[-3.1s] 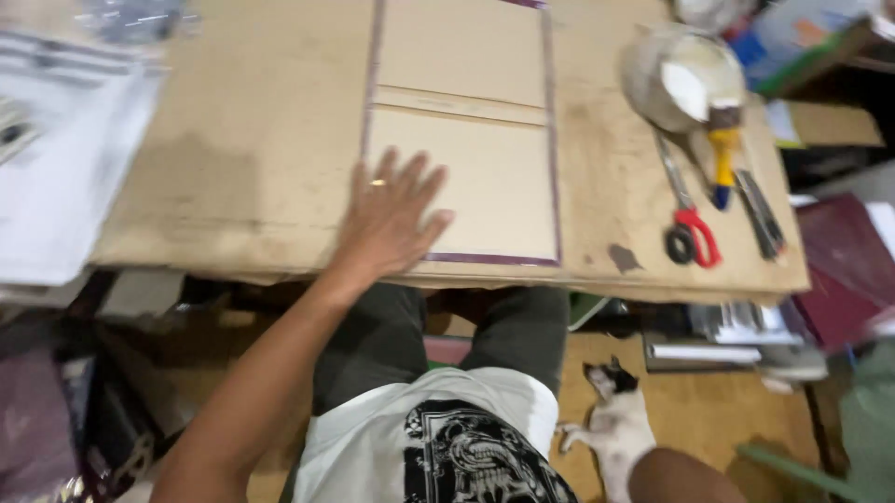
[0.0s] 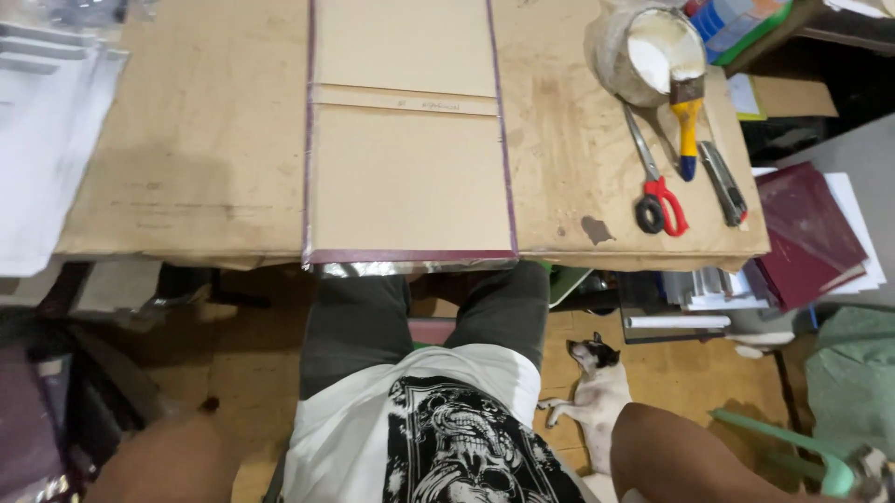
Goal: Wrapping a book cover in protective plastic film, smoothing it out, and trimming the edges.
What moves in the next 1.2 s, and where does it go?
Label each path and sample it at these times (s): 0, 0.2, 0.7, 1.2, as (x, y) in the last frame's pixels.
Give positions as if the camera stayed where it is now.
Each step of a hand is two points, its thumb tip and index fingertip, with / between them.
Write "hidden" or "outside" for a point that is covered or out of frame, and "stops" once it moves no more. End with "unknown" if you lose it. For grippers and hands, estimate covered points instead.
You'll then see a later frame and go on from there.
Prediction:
maroon-edged book cover in plastic film: (406, 102) (406, 102) (395, 104) (413, 76)
left hand: (295, 390)/(267, 333) (328, 309)/(309, 261) (306, 254)/(299, 251) (385, 261)/(311, 172)
right hand: (741, 361)/(697, 279) (658, 315)/(647, 275) (526, 245)/(530, 247) (543, 202)/(558, 216)

